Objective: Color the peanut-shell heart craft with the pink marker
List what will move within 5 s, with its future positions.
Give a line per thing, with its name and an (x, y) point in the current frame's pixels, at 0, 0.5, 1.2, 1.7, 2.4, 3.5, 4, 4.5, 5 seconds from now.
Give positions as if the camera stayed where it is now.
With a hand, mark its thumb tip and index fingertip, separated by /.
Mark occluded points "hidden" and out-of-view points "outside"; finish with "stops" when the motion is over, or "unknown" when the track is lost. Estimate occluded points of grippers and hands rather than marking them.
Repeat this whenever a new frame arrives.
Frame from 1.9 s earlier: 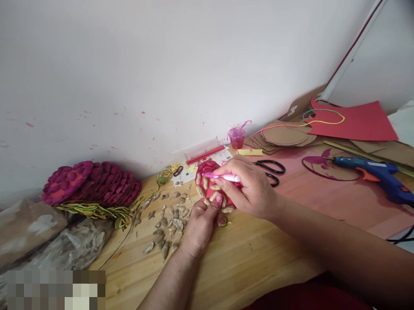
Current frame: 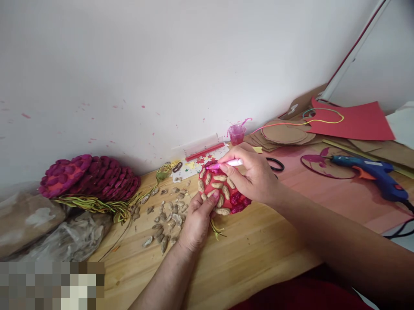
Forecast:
left hand: (222, 190)/(215, 202) (221, 190)/(214, 203) (220, 189)/(218, 200) (220, 189)/(218, 197) (219, 188)/(222, 189) (219, 188)/(222, 190) (219, 189)/(218, 198) (219, 190)/(221, 193) (219, 190)/(221, 191)

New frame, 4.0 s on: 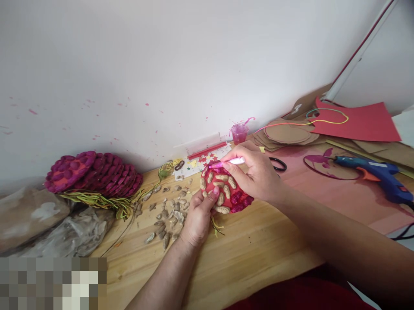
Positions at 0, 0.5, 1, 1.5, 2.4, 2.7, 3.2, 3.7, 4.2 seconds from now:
pink and white marker: (228, 163) (225, 170) (229, 162) (228, 162) (242, 124) (240, 124) (238, 126) (252, 117) (235, 159)
left hand: (222, 187)/(220, 196) (221, 188)/(223, 191) (221, 188)/(223, 190) (221, 189)/(223, 192) (224, 188)/(225, 194) (224, 188)/(225, 193) stops
right hand: (225, 165)/(224, 166) (223, 167)/(222, 169) (225, 164)/(224, 165) (226, 162)/(225, 164) (240, 125)/(240, 124) (238, 123)/(238, 125) (235, 127)/(238, 129) (252, 107)/(251, 114) (230, 154)/(235, 154)

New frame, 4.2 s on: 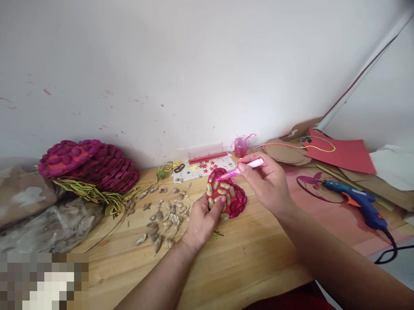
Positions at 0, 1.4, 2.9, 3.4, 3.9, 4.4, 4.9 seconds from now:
pink and white marker: (242, 169) (236, 174) (233, 178) (233, 179) (232, 183) (235, 187) (235, 187)
left hand: (226, 196)/(225, 198) (227, 197)/(226, 200) (226, 197)/(224, 204) (226, 197)/(223, 205) (226, 197)/(222, 205) (224, 198)/(220, 206) (223, 199)/(219, 209)
right hand: (238, 164)/(242, 165) (235, 173)/(235, 173) (232, 178)/(232, 178) (231, 181)/(231, 180) (229, 184)/(230, 184) (230, 189)/(230, 187) (230, 189)/(232, 187)

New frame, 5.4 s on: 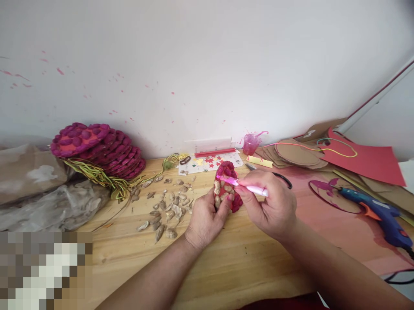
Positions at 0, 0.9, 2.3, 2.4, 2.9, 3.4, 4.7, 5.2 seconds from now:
red peanut-shell heart craft: (227, 187) (229, 190) (233, 195) stops
pink and white marker: (243, 184) (243, 181) (245, 175) (241, 177) (244, 175) (243, 176) (249, 171) (244, 173)
left hand: (229, 196)/(223, 206) (232, 194)/(229, 201) (235, 194)/(232, 198) (235, 194)/(232, 198) (236, 195)/(231, 200) (235, 195)/(231, 200) (231, 193)/(231, 194) (233, 194)/(231, 194)
right hand: (237, 187)/(240, 185) (239, 181)/(241, 181) (241, 176)/(242, 176) (240, 176)/(242, 176) (241, 175)/(242, 175) (241, 176)/(242, 176) (245, 172)/(248, 172) (241, 172)/(243, 174)

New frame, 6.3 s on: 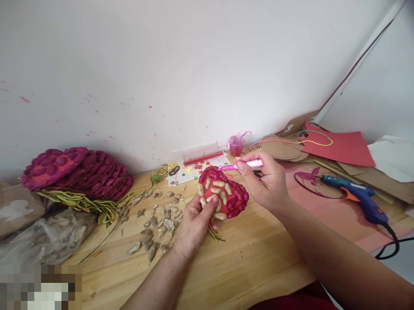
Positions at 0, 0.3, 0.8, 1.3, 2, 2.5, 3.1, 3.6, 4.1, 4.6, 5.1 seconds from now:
pink and white marker: (243, 165) (237, 170) (232, 173) (229, 174) (231, 172) (232, 172) (232, 174) (248, 129) (238, 138) (236, 137) (247, 133)
left hand: (218, 196)/(215, 205) (216, 195)/(217, 196) stops
right hand: (239, 164)/(241, 164) (234, 168)/(237, 168) (230, 172)/(231, 173) (229, 173)/(231, 176) (229, 169)/(234, 171) (231, 167)/(233, 170) (231, 171)/(234, 173) (247, 125)/(248, 128) (236, 137)/(238, 138) (232, 138)/(235, 141) (247, 121)/(244, 131)

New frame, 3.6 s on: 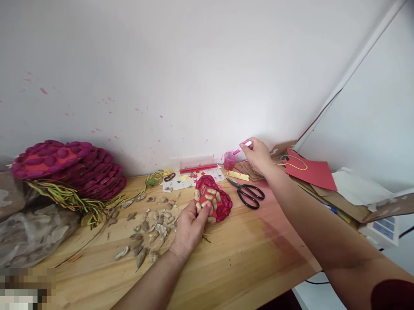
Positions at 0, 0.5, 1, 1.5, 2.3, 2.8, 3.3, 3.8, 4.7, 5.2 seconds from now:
pink and white marker: (242, 148) (233, 154) (231, 153) (242, 151) (226, 189) (223, 192) (224, 192) (220, 194) (223, 193) (225, 190)
right hand: (242, 145)/(242, 147) (231, 153)/(232, 155) (228, 154)/(230, 157) (243, 142)/(240, 149) (223, 187)/(222, 188) (220, 190)/(220, 191) (221, 191)/(221, 191) (219, 194)/(218, 195) (221, 192)/(220, 194) (222, 188)/(222, 190)

